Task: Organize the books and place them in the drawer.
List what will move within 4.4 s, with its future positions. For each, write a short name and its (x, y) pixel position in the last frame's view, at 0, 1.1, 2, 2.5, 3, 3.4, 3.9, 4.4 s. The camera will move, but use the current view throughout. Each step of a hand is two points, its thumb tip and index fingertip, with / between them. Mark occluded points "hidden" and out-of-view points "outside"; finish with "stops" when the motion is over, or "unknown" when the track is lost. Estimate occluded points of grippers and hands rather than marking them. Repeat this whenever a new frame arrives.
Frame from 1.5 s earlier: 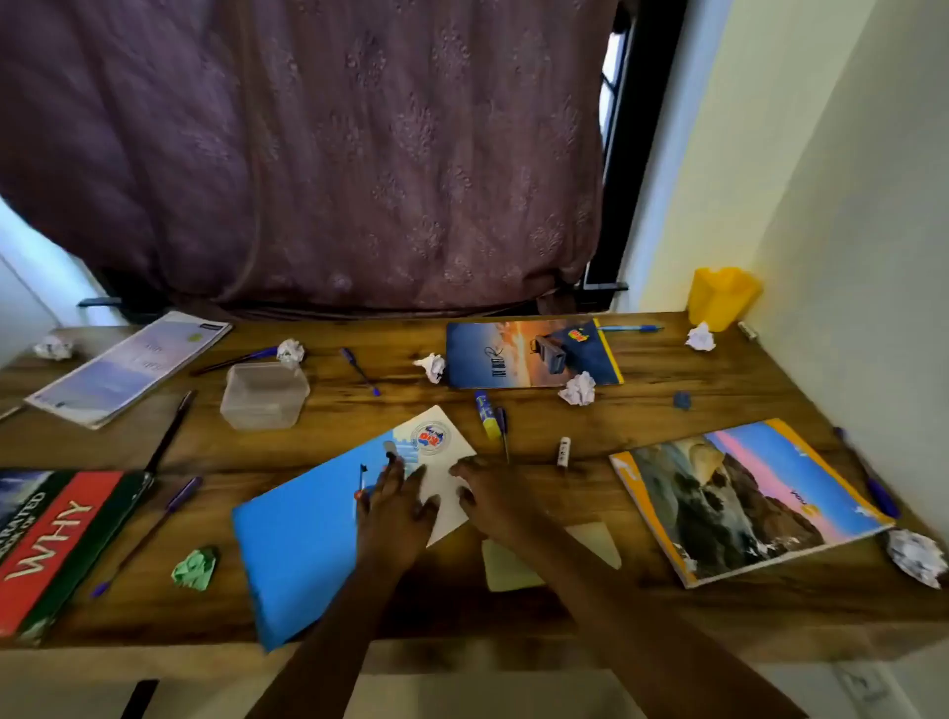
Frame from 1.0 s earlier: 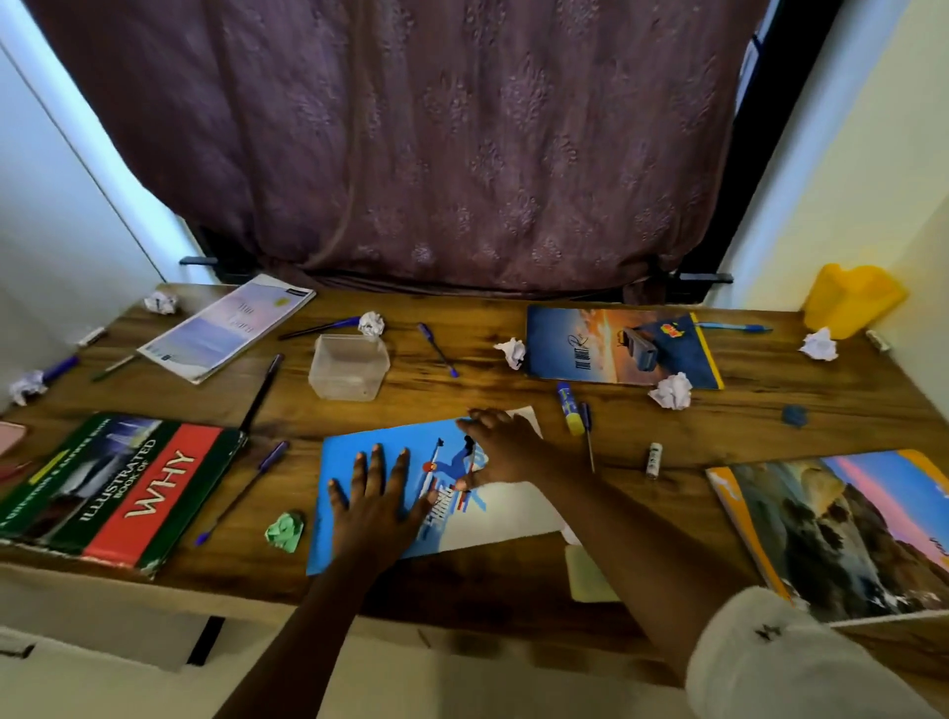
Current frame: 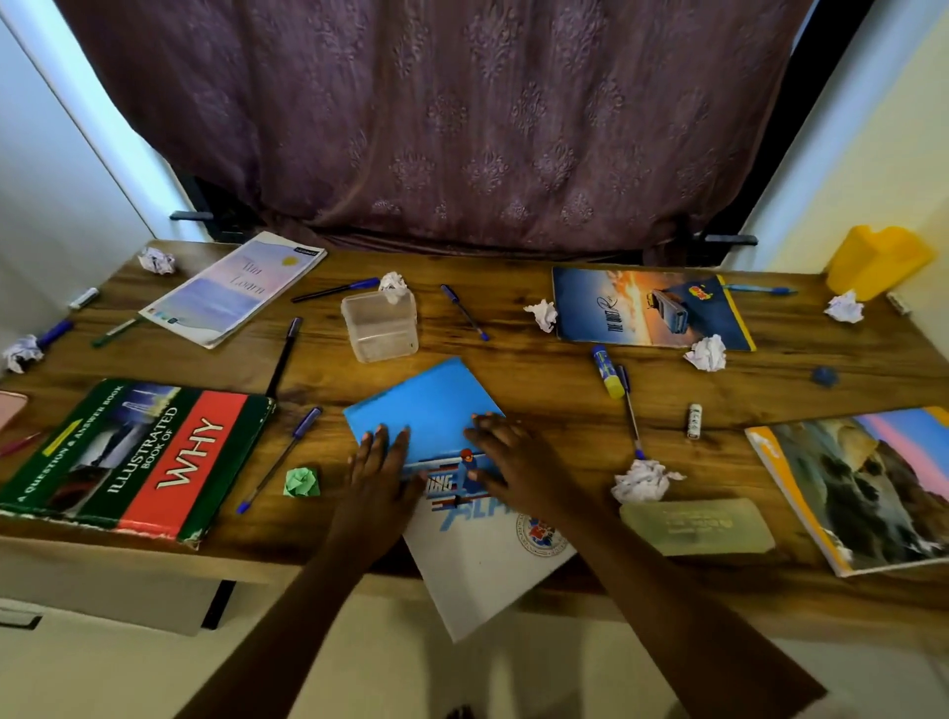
blue and white Alpine notebook: (457, 482) (498, 456) (513, 452) (513, 452) (513, 452) (513, 452) (513, 452) hidden
notebook with sunset car cover: (647, 308) (647, 308) (637, 311) (640, 294) (642, 277) (660, 246) (528, 389) (500, 458)
left hand: (434, 473)/(405, 425) (493, 428)/(481, 389) (604, 288)/(589, 294) unknown
right hand: (467, 471)/(470, 439) (514, 444)/(529, 406) (729, 304)/(737, 309) unknown

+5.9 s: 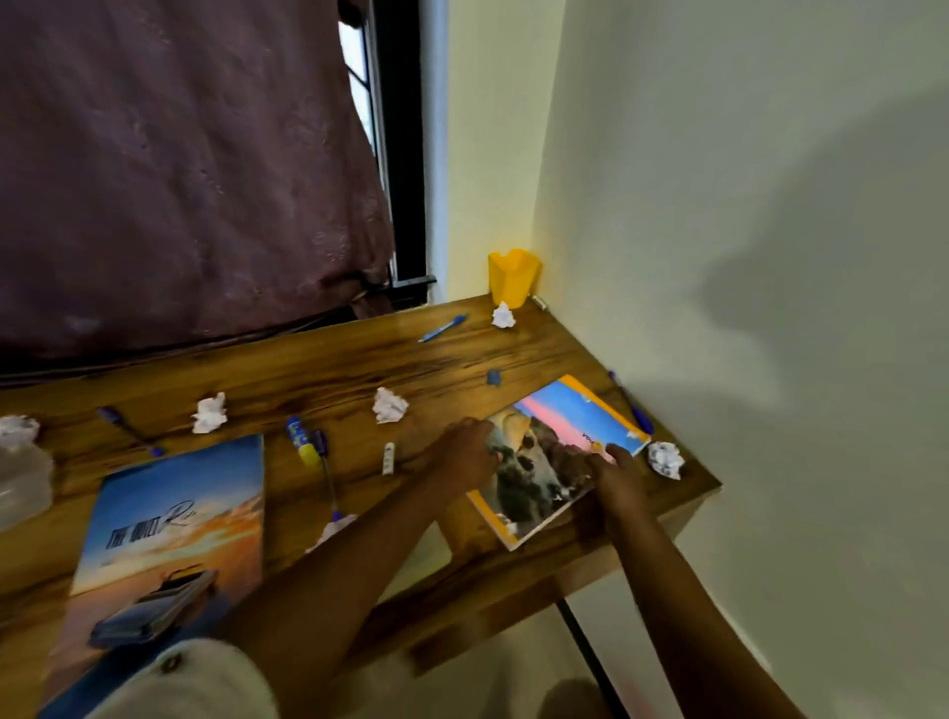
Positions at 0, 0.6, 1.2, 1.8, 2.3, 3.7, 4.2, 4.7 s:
orange-edged rocky landscape notebook: (546, 455) (543, 455) (366, 427) (219, 571) (210, 571) (235, 553) (266, 533) (266, 533)
left hand: (502, 453)/(492, 423) (522, 405)/(517, 411) (251, 450)/(244, 408) (113, 649)/(85, 606) (78, 649)/(59, 610) (89, 621)/(109, 584) outside outside
right hand: (588, 448)/(598, 446) (596, 471)/(620, 465) (404, 431)/(421, 392) (207, 585)/(252, 528) (199, 587)/(244, 523) (172, 577)/(191, 522) outside outside

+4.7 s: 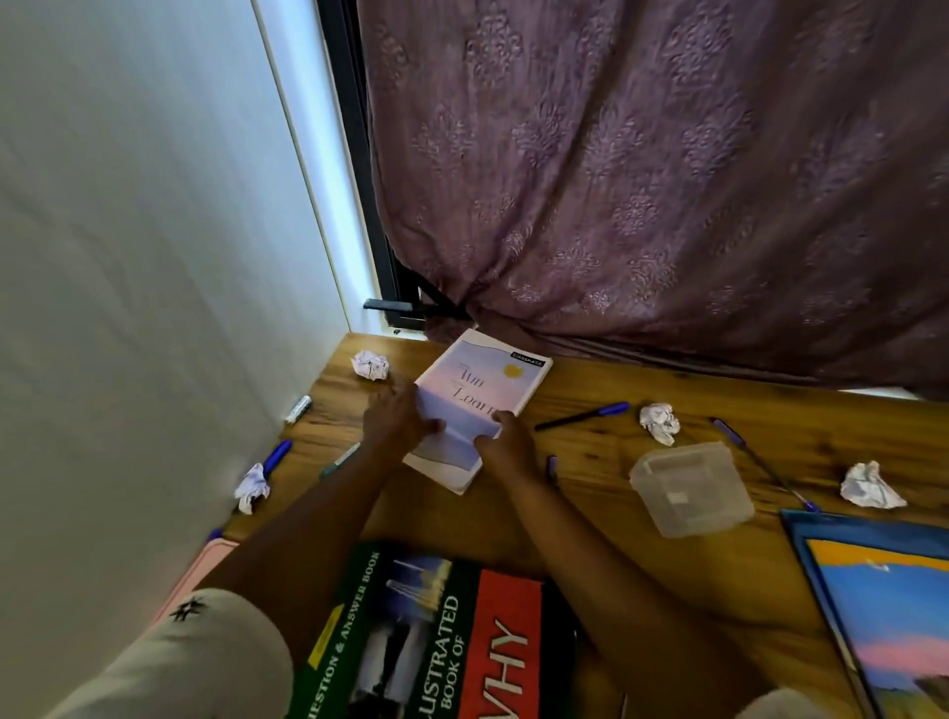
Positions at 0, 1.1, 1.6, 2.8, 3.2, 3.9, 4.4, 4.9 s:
pastel Win Learn notebook: (467, 408) (527, 488) (621, 551) (463, 639) (436, 637) (453, 593) (450, 561) (450, 561)
green and red WHY book: (433, 652) (428, 680) (433, 678) (369, 584) (533, 592) stops
left hand: (444, 424)/(411, 394) (382, 709)/(348, 652) outside/(366, 623) (366, 698)/(369, 638) (378, 707)/(365, 625) (393, 646)/(372, 573) (472, 703)/(473, 636) outside
right hand: (478, 435)/(493, 413) (576, 510)/(580, 486) (662, 603)/(642, 597) (494, 663)/(524, 628) (449, 712)/(509, 636) (472, 675)/(522, 606) outside/(562, 660) outside

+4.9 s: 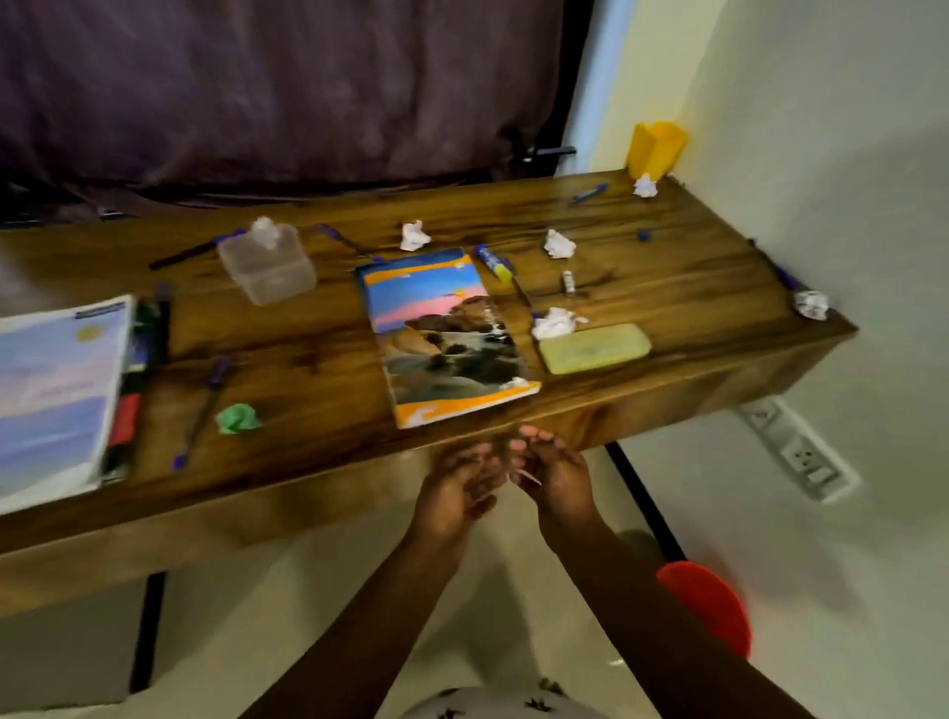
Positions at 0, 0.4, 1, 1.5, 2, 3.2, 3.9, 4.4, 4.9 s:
notebook with sunset car cover: (412, 261) (412, 261) (412, 261) (412, 261) (412, 261) (412, 261) (416, 261) (408, 281) (410, 333)
orange-edged rocky landscape notebook: (443, 335) (443, 335) (443, 335) (443, 335) (443, 335) (443, 335) (441, 334) (429, 364) (438, 433)
wooden desk drawer: (623, 415) (623, 415) (614, 422) (638, 450) (644, 458) (712, 540) stops
left hand: (484, 463)/(498, 450) (505, 469)/(535, 469) (479, 485)/(520, 460) (582, 483)/(575, 473) (602, 521)/(568, 474) (642, 580)/(599, 533) (438, 370)/(398, 352) (387, 384)/(386, 397) (402, 463)/(409, 457)
right hand: (530, 441)/(520, 433) (639, 441)/(607, 450) (664, 429)/(604, 433) (675, 457)/(664, 444) (644, 493)/(640, 456) (673, 551)/(653, 513) (494, 367)/(506, 331) (487, 385)/(506, 354) (509, 441)/(527, 413)

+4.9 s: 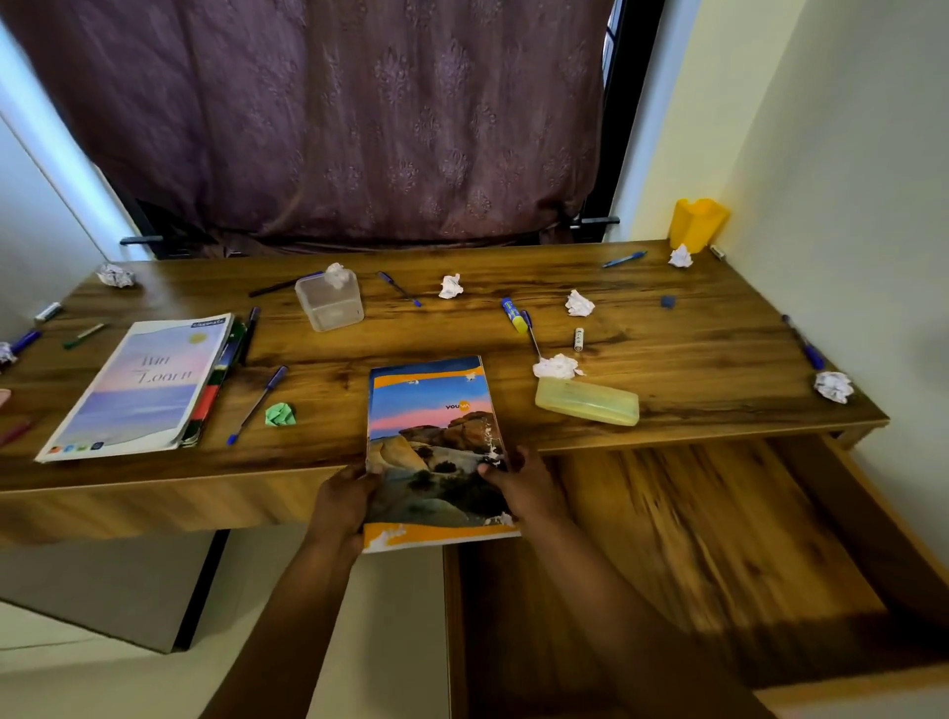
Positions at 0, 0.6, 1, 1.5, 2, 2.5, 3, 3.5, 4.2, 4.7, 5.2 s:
notebook with sunset car cover: (426, 366) (493, 449) (556, 451) (614, 453) stops
orange-edged rocky landscape notebook: (437, 457) (509, 576) (639, 586) (625, 549) (646, 524) stops
pastel Win Learn notebook: (141, 383) (141, 383) (141, 383) (141, 383) (141, 383) (141, 383) (144, 381) (135, 394) (303, 466) (545, 610) (531, 586)
green and red WHY book: (212, 385) (212, 385) (212, 385) (212, 385) (212, 385) (212, 385) (220, 362) (211, 365) (397, 425) (609, 553) (606, 603)
left hand: (381, 468)/(389, 465) (468, 617)/(474, 586) (636, 630)/(629, 602) (633, 592)/(615, 575) (480, 484)/(464, 467) (175, 394)/(170, 397) (160, 391)/(111, 384) (121, 403)/(98, 409) (246, 500)/(221, 481) (498, 629)/(468, 601) (492, 604)/(462, 576)
right hand: (475, 466)/(503, 447) (591, 576)/(601, 546) (747, 613)/(745, 591) (721, 586)/(725, 562) (526, 493)/(523, 467) (226, 405)/(235, 391) (171, 394)/(206, 380) (182, 386)/(216, 390) (364, 472)/(393, 434) (598, 619)/(595, 582) (612, 553)/(599, 536)

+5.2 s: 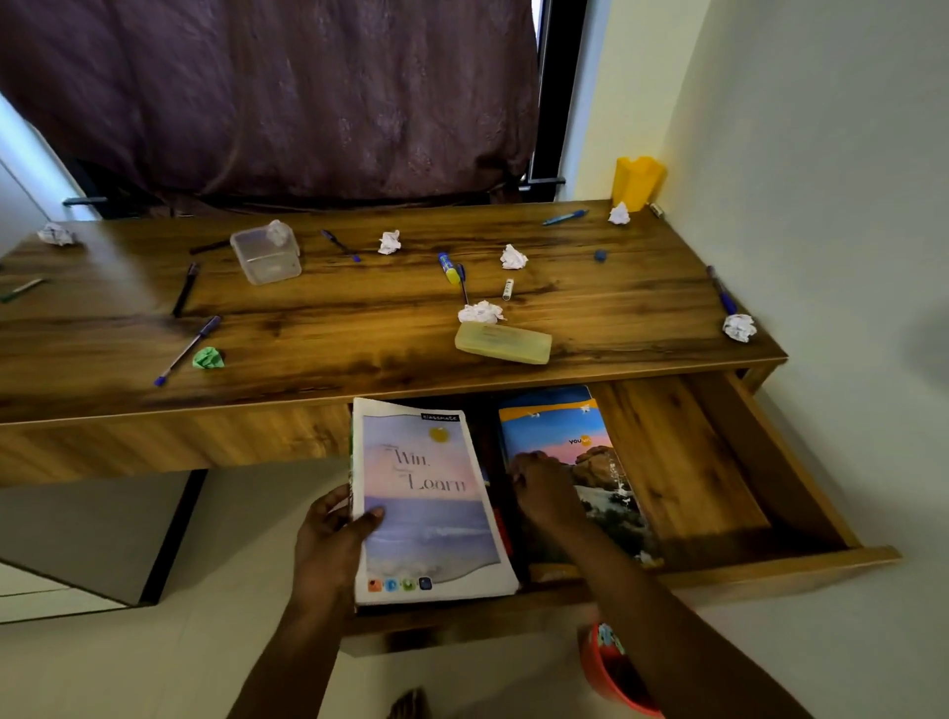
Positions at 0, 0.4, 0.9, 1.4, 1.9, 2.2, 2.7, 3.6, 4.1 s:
notebook with sunset car cover: (544, 397) (548, 397) (623, 390) (625, 390) (625, 390) (625, 390) (625, 390) (625, 390) hidden
orange-edged rocky landscape notebook: (578, 482) (582, 481) (663, 470) (685, 469) stops
pastel Win Learn notebook: (424, 497) (409, 496) (447, 495) (520, 476) (519, 492) (520, 493) (525, 494) (579, 503) (579, 503)
green and red WHY book: (495, 511) (483, 513) (515, 512) (569, 475) (571, 509) (573, 506) (574, 494) (584, 516) (584, 516)
wooden desk drawer: (623, 596) (623, 596) (623, 596) (623, 596) (623, 596) (623, 596) (623, 596) (601, 602) (579, 526)
left hand: (387, 512)/(364, 491) (367, 515)/(341, 492) (400, 512)/(378, 495) (479, 497)/(462, 481) (490, 520)/(449, 483) (495, 525)/(452, 486) (500, 523)/(449, 491) (514, 639)/(484, 573) (492, 540)/(473, 488)
right hand: (516, 477)/(509, 464) (527, 492)/(504, 453) (581, 462)/(583, 429) (546, 491)/(554, 468) (583, 485)/(600, 450) (603, 494)/(613, 451) (552, 496)/(559, 473) (611, 598)/(618, 541) (591, 524)/(603, 473)

